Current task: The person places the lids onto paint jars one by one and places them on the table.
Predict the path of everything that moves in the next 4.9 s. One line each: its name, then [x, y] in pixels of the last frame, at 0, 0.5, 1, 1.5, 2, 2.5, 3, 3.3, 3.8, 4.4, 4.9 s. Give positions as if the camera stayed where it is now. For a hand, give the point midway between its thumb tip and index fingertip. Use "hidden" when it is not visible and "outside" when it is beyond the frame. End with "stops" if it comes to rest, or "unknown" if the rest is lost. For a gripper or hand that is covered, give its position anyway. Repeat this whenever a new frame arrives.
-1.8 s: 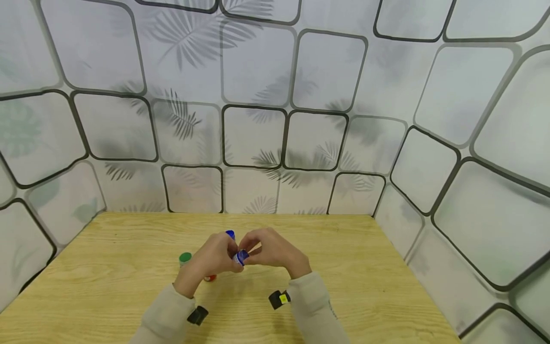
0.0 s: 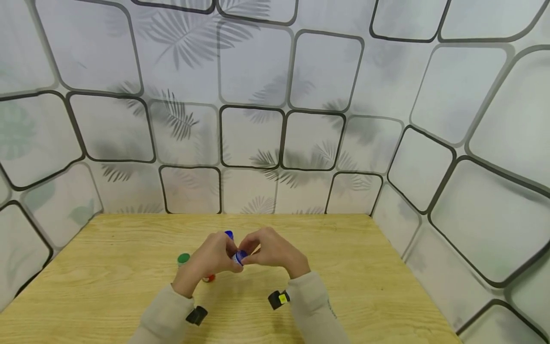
dark blue paint jar: [237, 260] [241, 259] [245, 267] [244, 277] [242, 278] [238, 281] stops
dark blue jar lid: [242, 255] [244, 255] [247, 263] [246, 273] [242, 274] [238, 276] stops
left hand: [240, 267] [243, 264] [246, 271] [245, 282] [240, 282] [237, 281] [225, 251] [222, 238] [225, 237] [229, 239] [230, 235]
right hand: [240, 258] [246, 249] [256, 245] [259, 247] [260, 249] [256, 258] stops

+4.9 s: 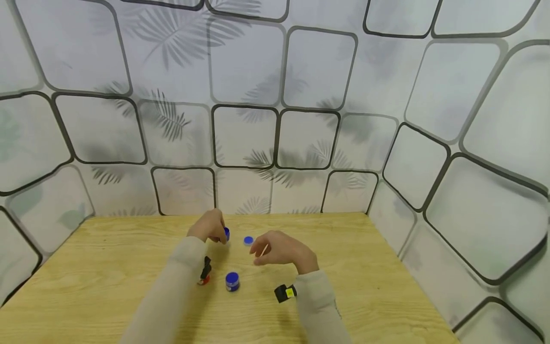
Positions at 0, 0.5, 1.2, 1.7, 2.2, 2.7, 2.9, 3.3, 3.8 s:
bright blue paint jar: [225, 234] [227, 241] [229, 255] stops
left hand: [225, 237] [229, 245] [233, 261] stops
right hand: [252, 258] [251, 258] [250, 259] [249, 251] [247, 239] [243, 245] [245, 247] stops

